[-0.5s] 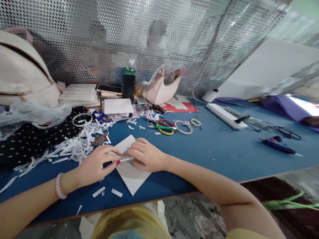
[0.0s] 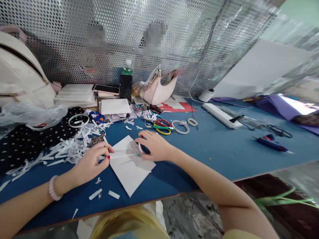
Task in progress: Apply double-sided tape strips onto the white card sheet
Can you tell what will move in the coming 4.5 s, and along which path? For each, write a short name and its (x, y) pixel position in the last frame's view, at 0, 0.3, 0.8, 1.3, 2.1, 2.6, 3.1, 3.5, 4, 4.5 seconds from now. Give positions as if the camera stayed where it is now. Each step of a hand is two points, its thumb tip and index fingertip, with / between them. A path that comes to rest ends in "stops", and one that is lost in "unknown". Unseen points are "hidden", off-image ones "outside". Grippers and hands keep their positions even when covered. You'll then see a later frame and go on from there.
double-sided tape roll: (141, 147) (142, 144) (143, 151) (145, 151) (145, 152) (152, 152) stops
left hand: (108, 155)/(105, 163) (103, 150)/(100, 157) (105, 149)/(102, 156) (104, 149)/(100, 157) (107, 151)/(102, 158) (106, 155)/(103, 161) (106, 156)/(103, 161) (106, 152)/(106, 159) (108, 154)/(113, 158) (107, 155)/(112, 153)
right hand: (138, 154)/(135, 142) (141, 150)/(137, 137) (142, 157)/(140, 147) (142, 158)/(141, 147) (140, 164)/(130, 149) (126, 175)/(115, 159) (120, 177)/(112, 159) (123, 159)/(121, 159) (122, 153)/(124, 155) (122, 157)/(126, 158)

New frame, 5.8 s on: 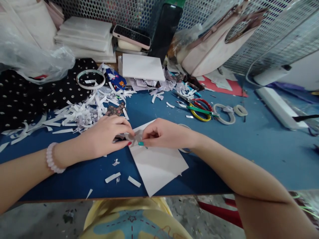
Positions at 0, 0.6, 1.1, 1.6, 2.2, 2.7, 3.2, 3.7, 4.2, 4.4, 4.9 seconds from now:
left hand: (129, 140)/(132, 138) (129, 141)/(132, 139) (129, 139)/(132, 139) (130, 140)/(131, 140) (130, 139)/(134, 139) (129, 139)/(133, 139) (129, 140)/(134, 140) (121, 145)/(133, 153) (119, 151)/(133, 157) (119, 152)/(134, 157) (122, 153)/(132, 154)

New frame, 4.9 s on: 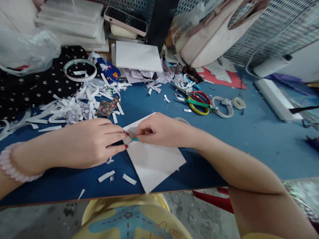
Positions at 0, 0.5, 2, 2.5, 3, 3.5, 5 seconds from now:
double-sided tape roll: (182, 129) (182, 129) (182, 129) (182, 129) hidden hidden (183, 137)
left hand: (115, 151)/(126, 152) (115, 151)/(125, 148) (117, 148)/(132, 145) (118, 148)/(132, 145) (113, 149)/(133, 148) stops
right hand: (138, 138)/(144, 144) (138, 136)/(144, 143) (161, 129)/(159, 130) (162, 127)/(161, 129) (162, 127)/(157, 122) (163, 156)/(174, 165) (156, 127)/(164, 130)

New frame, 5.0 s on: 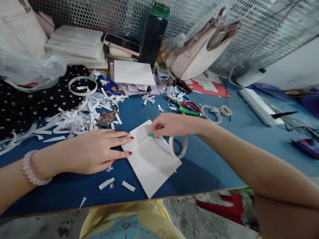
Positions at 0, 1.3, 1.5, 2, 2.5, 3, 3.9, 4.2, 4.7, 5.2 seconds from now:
white card sheet: (151, 158) (151, 158) (151, 158) (151, 158) (154, 156) (155, 156) (175, 116) (196, 142) (154, 123) (148, 99)
double-sided tape roll: (178, 144) (180, 144) (179, 144) (181, 144) (185, 142) (179, 140) (228, 130) (243, 170) (171, 157) (162, 150)
left hand: (115, 159)/(130, 155) (130, 157)/(140, 147) (137, 156)/(143, 147) (144, 141)/(142, 142) (143, 143)/(145, 141) (143, 142)/(148, 140) (146, 141)/(156, 139) (137, 96)/(164, 128) (147, 140)/(146, 128) (136, 119)/(131, 111)
right hand: (152, 135)/(160, 138) (144, 137)/(157, 138) (145, 138)/(155, 137) (153, 135)/(156, 134) (158, 129)/(165, 131) (163, 125)/(163, 129) (209, 94)/(210, 99) (223, 145)/(221, 157) (148, 148)/(149, 147) (151, 136)/(147, 131)

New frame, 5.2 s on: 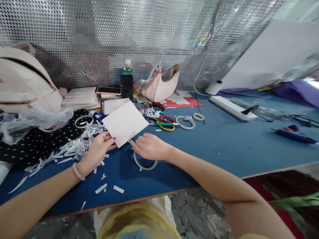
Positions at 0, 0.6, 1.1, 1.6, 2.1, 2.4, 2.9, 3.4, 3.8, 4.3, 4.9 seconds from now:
white card sheet: (126, 123) (128, 130) (127, 130) (127, 132) (127, 132) (127, 132) (126, 132) (128, 132) (127, 132) (128, 126) (122, 126)
green-handled craft knife: (164, 123) (160, 123) (139, 139) (137, 141) (135, 142) (135, 142) (135, 143) (153, 118) (165, 122) stops
left hand: (119, 137)/(117, 132) (120, 141)/(118, 129) (123, 144)/(119, 131) (121, 143)/(120, 135) (127, 146)/(123, 149) (128, 145)/(121, 150) (128, 146)/(125, 148) (120, 146)/(125, 143) (118, 145)/(122, 136) (119, 146)/(124, 135) (112, 130)/(109, 124)
right hand: (133, 147)/(131, 145) (156, 124)/(157, 124) (143, 136)/(142, 138) (138, 141)/(141, 141) (138, 141)/(139, 141) (138, 141)/(139, 141) (139, 140)/(140, 142) (155, 118)/(151, 118) (141, 138)/(135, 127) (142, 132)/(136, 130) (139, 127)/(137, 130)

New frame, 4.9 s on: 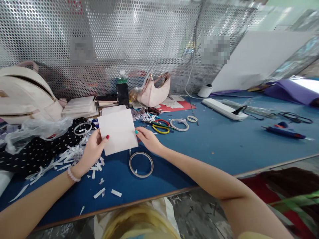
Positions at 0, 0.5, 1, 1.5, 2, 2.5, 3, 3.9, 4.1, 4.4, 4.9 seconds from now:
white card sheet: (118, 131) (108, 125) (125, 136) (131, 139) stops
double-sided tape roll: (141, 165) (144, 166) (142, 164) (139, 164) (138, 163) (138, 163) (139, 163) (138, 160) stops
left hand: (109, 135)/(106, 131) (101, 132)/(98, 127) (116, 145)/(113, 137) (122, 155)/(125, 147) (122, 153)/(126, 149) (121, 152)/(127, 149) (122, 152)/(128, 150) (124, 153)/(129, 152) stops
right hand: (135, 131)/(133, 134) (130, 158)/(132, 156) (131, 153)/(132, 152) (126, 153)/(126, 155) (127, 151)/(128, 154) (126, 151)/(127, 154) (127, 151)/(129, 155) (127, 150)/(130, 154) (127, 150)/(130, 154) stops

